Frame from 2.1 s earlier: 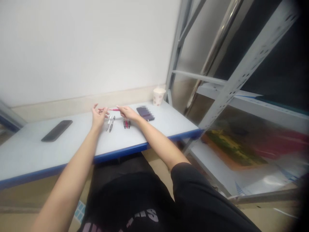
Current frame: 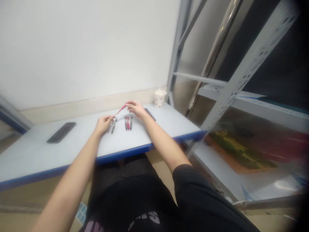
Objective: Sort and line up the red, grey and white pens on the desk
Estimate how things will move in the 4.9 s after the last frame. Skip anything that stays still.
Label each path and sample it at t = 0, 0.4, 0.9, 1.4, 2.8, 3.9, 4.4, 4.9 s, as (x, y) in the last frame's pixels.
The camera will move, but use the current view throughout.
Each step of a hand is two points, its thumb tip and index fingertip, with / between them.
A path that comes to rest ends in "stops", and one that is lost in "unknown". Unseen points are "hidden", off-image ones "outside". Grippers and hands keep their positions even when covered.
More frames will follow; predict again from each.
red pen: (120, 110) (121, 110) (122, 110) (123, 110) (116, 115) (113, 115) (121, 123) (120, 119)
left hand: (114, 116)/(115, 120) (113, 117)/(115, 117) (115, 116)/(115, 118) (116, 117)/(116, 121) (112, 113)/(110, 114) (110, 110)/(109, 114) (119, 113)/(117, 115) (115, 114)/(114, 116)
right hand: (125, 105)/(126, 104) (130, 101)/(130, 101) (130, 101)/(131, 101) (129, 102)/(130, 102) (119, 113)/(123, 116) (120, 115)/(122, 118) (118, 119)/(116, 115) (120, 114)/(121, 106)

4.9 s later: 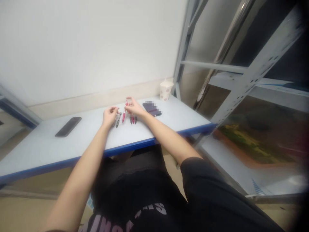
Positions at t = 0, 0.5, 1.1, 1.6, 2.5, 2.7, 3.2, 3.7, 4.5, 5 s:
left hand: (119, 108)/(119, 110) (122, 118)/(117, 118) (120, 117)/(118, 119) (119, 116)/(117, 120) (117, 113)/(116, 117) (118, 113)/(118, 116) (118, 113)/(117, 117) (119, 111)/(118, 115) (115, 107)/(113, 109) (116, 110)/(112, 105)
right hand: (125, 108)/(126, 100) (126, 107)/(127, 102) (127, 106)/(127, 102) (127, 107)/(126, 104) (127, 106)/(127, 104) (129, 105)/(127, 102) (128, 106)/(127, 104) (129, 106)/(128, 104) (126, 111)/(126, 111) (127, 113)/(128, 108)

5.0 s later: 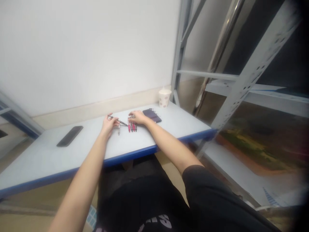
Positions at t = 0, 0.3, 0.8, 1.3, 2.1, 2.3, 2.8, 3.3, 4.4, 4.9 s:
grey pen: (118, 121) (119, 122) (118, 118) (121, 118) (123, 120) stops
left hand: (117, 118)/(113, 113) (117, 117)/(115, 114) (110, 115)/(110, 115) (117, 116)/(118, 122) (121, 119)/(119, 127) (121, 119)/(119, 127) (122, 119)/(120, 127) (121, 119)/(123, 123) (122, 119)/(124, 123) (123, 121)/(123, 121)
right hand: (128, 120)/(129, 116) (126, 124)/(126, 116) (122, 115)/(125, 120) (124, 111)/(130, 119) (125, 120)/(127, 120) (124, 118)/(126, 118) (124, 119)/(128, 120) (125, 115)/(126, 113) (126, 113)/(127, 112) (126, 116)/(128, 119)

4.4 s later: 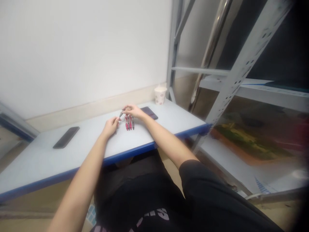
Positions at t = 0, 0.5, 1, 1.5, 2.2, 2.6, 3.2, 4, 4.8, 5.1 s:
grey pen: (120, 116) (120, 118) (120, 118) (115, 110) (122, 118) (121, 117) (124, 121) (125, 124) stops
left hand: (119, 118)/(121, 121) (120, 120)/(120, 120) (119, 120)/(120, 121) (110, 110)/(108, 110) (121, 109)/(122, 112) (121, 107)/(120, 109) (125, 113)/(123, 115) (126, 115)/(125, 117) stops
right hand: (122, 112)/(123, 110) (123, 115)/(125, 117) (122, 117)/(124, 117) (122, 109)/(123, 115) (128, 126)/(131, 129) (129, 129)/(134, 132) (132, 125)/(130, 124) (133, 126)/(130, 121) stops

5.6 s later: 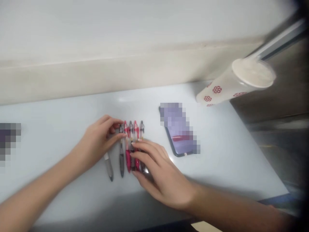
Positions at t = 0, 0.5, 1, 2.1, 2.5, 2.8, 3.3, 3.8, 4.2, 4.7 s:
white pen with grey grip: (107, 159) (105, 156) (96, 155) (109, 154) (107, 153) (109, 157) (108, 153) (108, 152) (114, 144) (114, 142)
left hand: (125, 132)/(123, 127) (116, 136)/(108, 124) (83, 136)/(76, 139) (93, 157)/(99, 158) (91, 157)/(94, 162) (91, 159)/(89, 169) (91, 157)/(90, 169) (89, 156)/(91, 165) (92, 154)/(98, 147) (90, 152)/(97, 148)
right hand: (137, 170)/(130, 157) (137, 176)/(129, 166) (126, 191)/(132, 177) (123, 160)/(130, 156) (127, 154)/(130, 156) (124, 167)/(126, 164) (126, 157)/(126, 147) (129, 156)/(125, 149) (142, 136)/(142, 130) (145, 131)/(145, 126)

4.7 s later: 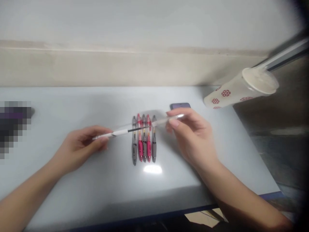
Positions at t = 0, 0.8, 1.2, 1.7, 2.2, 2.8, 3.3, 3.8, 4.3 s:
white pen with grey grip: (134, 130) (132, 128) (131, 129) (128, 136) (127, 137) (128, 145) (123, 140) (121, 140) (112, 125)
left hand: (108, 138)/(111, 136) (106, 133)/(109, 134) (105, 135)/(109, 136) (111, 141)/(114, 138) (110, 142)/(113, 139) (112, 147)/(109, 144) (110, 142)/(107, 140) (109, 142)/(106, 139) (111, 108)/(109, 100)
right hand: (167, 120)/(165, 116) (167, 121)/(165, 116) (163, 123)/(162, 118) (148, 135)/(149, 131) (146, 138)/(149, 139) (148, 138)/(153, 153) (144, 144)/(142, 141) (142, 144)/(141, 145) (136, 163)/(135, 155)

